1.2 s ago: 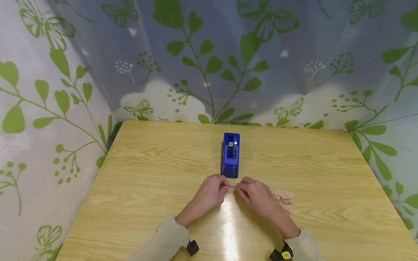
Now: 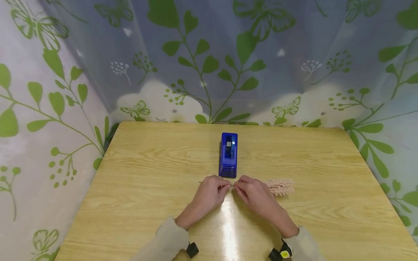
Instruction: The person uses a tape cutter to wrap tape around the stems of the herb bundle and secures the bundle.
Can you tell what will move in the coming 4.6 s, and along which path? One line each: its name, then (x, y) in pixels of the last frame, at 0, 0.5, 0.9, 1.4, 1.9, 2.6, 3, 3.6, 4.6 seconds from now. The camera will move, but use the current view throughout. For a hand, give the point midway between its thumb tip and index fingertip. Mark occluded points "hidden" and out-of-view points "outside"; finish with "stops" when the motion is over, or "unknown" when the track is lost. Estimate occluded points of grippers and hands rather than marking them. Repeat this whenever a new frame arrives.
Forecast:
pink dried herb bundle: (275, 188) (276, 183) (275, 189) (276, 193) (274, 185) (274, 181) (274, 178) (276, 184) (275, 177)
left hand: (230, 183) (229, 182) (228, 181) (228, 180) (228, 179) (227, 178) (228, 178) (228, 176) (227, 174)
right hand: (234, 185) (234, 184) (234, 182) (235, 181) (235, 180) (236, 179) (235, 179) (236, 178) (236, 175)

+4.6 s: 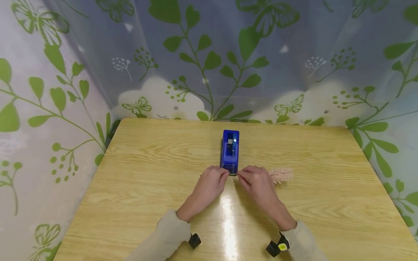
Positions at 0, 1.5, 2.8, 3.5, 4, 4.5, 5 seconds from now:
pink dried herb bundle: (276, 175) (275, 184) (275, 174) (275, 176) (275, 178) (275, 181) (276, 185)

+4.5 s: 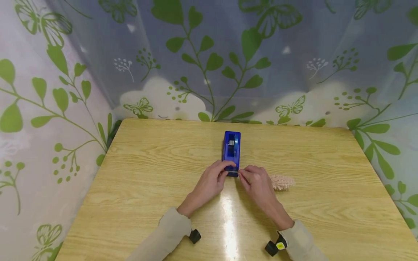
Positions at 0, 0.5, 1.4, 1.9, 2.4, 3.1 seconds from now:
left hand: (230, 167) (229, 167) (228, 167) (234, 174) (234, 174) (231, 181)
right hand: (237, 171) (237, 172) (237, 173) (236, 174) (238, 176) (239, 182)

